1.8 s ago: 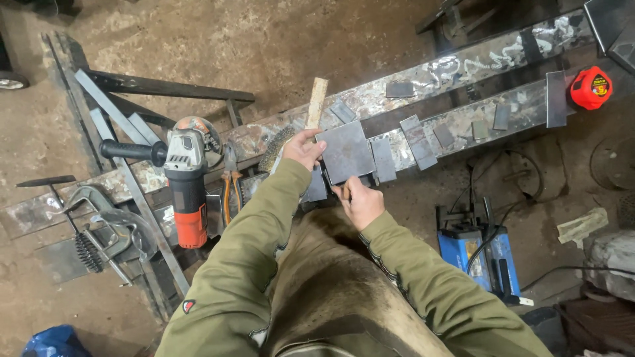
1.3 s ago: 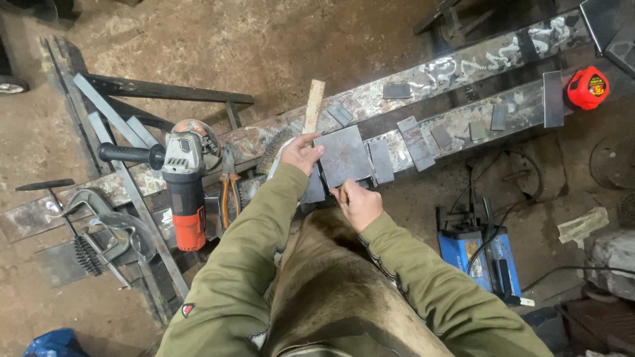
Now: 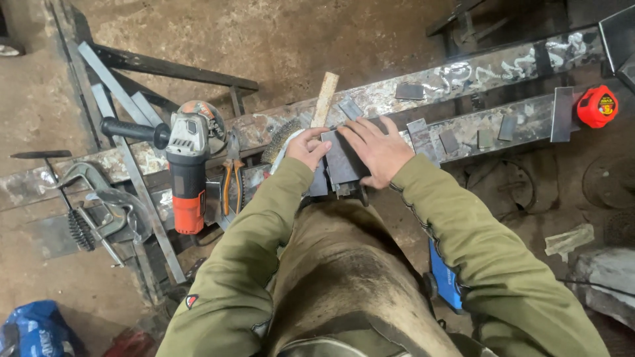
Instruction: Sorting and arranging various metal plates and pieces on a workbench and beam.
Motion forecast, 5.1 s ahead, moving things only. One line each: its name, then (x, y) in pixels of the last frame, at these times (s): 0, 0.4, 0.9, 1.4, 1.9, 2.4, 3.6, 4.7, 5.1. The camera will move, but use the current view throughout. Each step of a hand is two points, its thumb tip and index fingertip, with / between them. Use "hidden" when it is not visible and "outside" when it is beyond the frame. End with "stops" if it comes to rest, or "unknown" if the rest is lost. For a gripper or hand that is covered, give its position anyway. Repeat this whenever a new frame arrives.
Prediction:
large square steel plate: (346, 157) (348, 156) (347, 154) (356, 143) (451, 134) stops
small steel shim: hidden hidden hidden hidden hidden (334, 177) (334, 203) (354, 236) (351, 231)
left hand: (329, 146)/(328, 132) (326, 180)/(316, 168) (336, 187)/(332, 183) (336, 185)/(334, 185) (337, 185)/(334, 185) (336, 184)/(334, 184) (331, 215)/(331, 215) (348, 232)/(355, 228) (346, 231)/(354, 227)
right hand: (364, 186)/(341, 127) (364, 185)/(340, 125) (363, 185)/(341, 127) (367, 176)/(360, 113) (434, 158)/(476, 121) (348, 181)/(348, 176) (392, 177)/(395, 171) (357, 226)/(346, 220) (355, 253)/(341, 216)

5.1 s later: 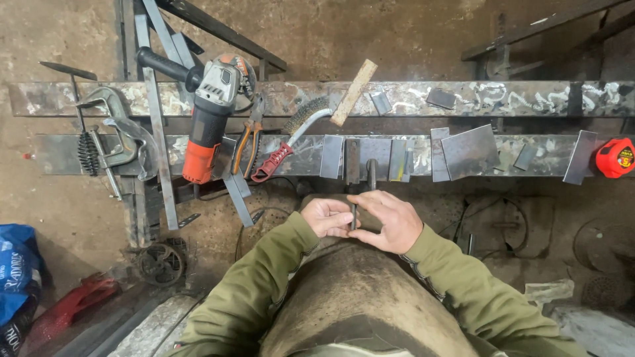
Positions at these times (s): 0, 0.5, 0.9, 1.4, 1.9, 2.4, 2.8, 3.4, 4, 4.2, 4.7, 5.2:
thick rusty steel block: (352, 162) (352, 162) (352, 162) (352, 162) (352, 162) (352, 162) (351, 162) (377, 168) stops
narrow rectangular steel plate: (331, 157) (331, 157) (331, 157) (331, 157) (331, 157) (331, 157) (331, 157) (331, 157) (330, 147) (316, 147) (312, 144) (312, 144)
small steel shim: (354, 216) (350, 218) (348, 214) (346, 211) (347, 201) (337, 184) (326, 169) hidden hidden hidden hidden hidden
left hand: (347, 216)/(355, 216) (346, 219)/(352, 217) (346, 217)/(352, 214) (345, 212)/(351, 207) (341, 211)/(344, 206) (330, 195)/(330, 189) (319, 177)/(319, 171) (344, 147)/(347, 147) (333, 175)/(341, 164) (322, 176)/(329, 167) (346, 145)/(348, 144) (343, 151)/(351, 147)
right hand: (355, 235)/(351, 196) (351, 234)/(346, 198) (348, 233)/(348, 196) (344, 227)/(345, 192) (355, 196)/(353, 192) (347, 189)/(353, 157) (351, 189)/(354, 138) (369, 194)/(387, 142) stops

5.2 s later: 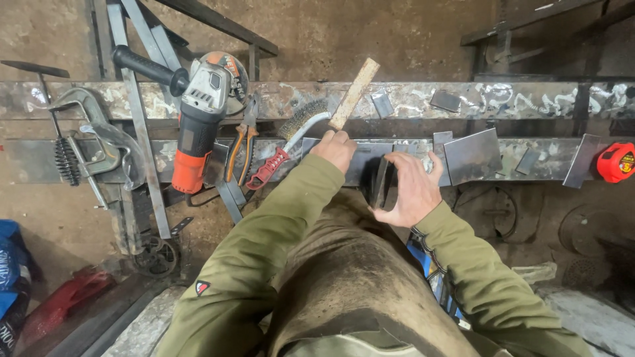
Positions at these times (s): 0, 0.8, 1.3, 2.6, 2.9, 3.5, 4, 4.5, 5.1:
thick rusty steel block: (381, 181) (382, 183) (382, 182) (384, 185) (357, 168) (352, 165) stops
small steel shim: hidden hidden hidden hidden hidden hidden (326, 182) (342, 186) (345, 196)
left hand: (342, 157)/(350, 152) (352, 159)/(345, 151) (360, 163)/(347, 155) (348, 158)/(351, 148) (328, 167)/(328, 152) (320, 175)/(322, 163) (332, 182)/(330, 171) (350, 188)/(347, 177) (354, 197)/(348, 188)
right hand: (373, 209)/(390, 157) (374, 210)/(392, 157) (375, 210)/(393, 157) (377, 211)/(393, 157) (356, 196)/(364, 144) (352, 192)/(358, 140) (464, 180)/(471, 178) (453, 166)/(504, 134) (409, 166)/(423, 165)

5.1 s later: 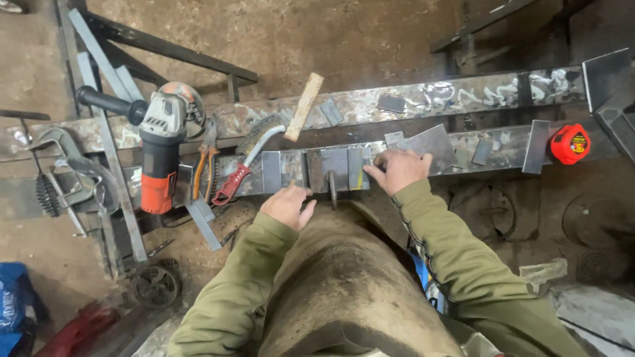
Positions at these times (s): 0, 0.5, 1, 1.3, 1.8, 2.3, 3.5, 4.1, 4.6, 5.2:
thick rusty steel block: (316, 171) (316, 171) (316, 171) (316, 171) (316, 171) (309, 172) (328, 167) (338, 173) (337, 180) (310, 177)
small steel shim: (305, 203) (299, 213) (314, 219) (309, 219) (311, 217) (300, 205) (310, 189) (314, 190) (313, 191) hidden
small gray steel strip: (370, 167) (369, 172) (320, 220) (315, 220) (315, 218) (302, 206) (312, 190) (316, 191) (315, 192) hidden
left hand: (313, 203)/(307, 195) (308, 214)/(303, 203) (308, 216)/(311, 214) (306, 217)/(312, 213) (308, 216)/(312, 211) (289, 207)/(291, 201) (304, 185)/(304, 181) (308, 193)/(307, 188) (300, 203)/(303, 194) (298, 204)/(300, 190)
right hand: (365, 169)/(380, 166) (363, 178)/(370, 175) (315, 228)/(314, 215) (313, 231)/(309, 218) (314, 229)/(312, 214) (307, 204)/(301, 146) (327, 197)/(319, 139) (337, 204)/(332, 146) (336, 212)/(330, 152) (312, 205)/(304, 154)

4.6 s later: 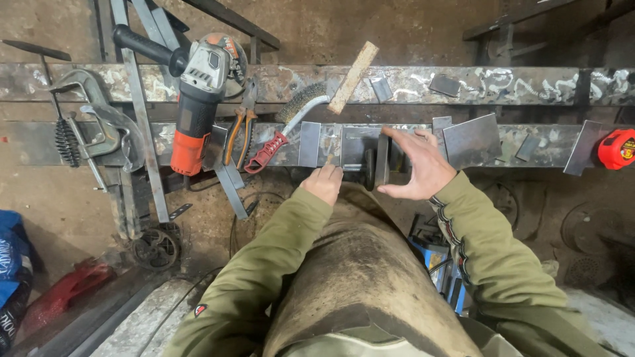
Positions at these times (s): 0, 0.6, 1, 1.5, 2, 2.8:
thick rusty steel block: (383, 160) (352, 154) (348, 150) stops
left hand: (336, 180)/(340, 171) (334, 181)/(337, 166) (335, 177)/(332, 168) (335, 176)/(332, 167) (336, 177)/(331, 168) (374, 205)/(368, 196)
right hand: (384, 192)/(385, 129) (354, 183)/(355, 128) (351, 179)/(351, 124) (350, 179)/(350, 122) (358, 176)/(359, 120) (399, 180)/(411, 146)

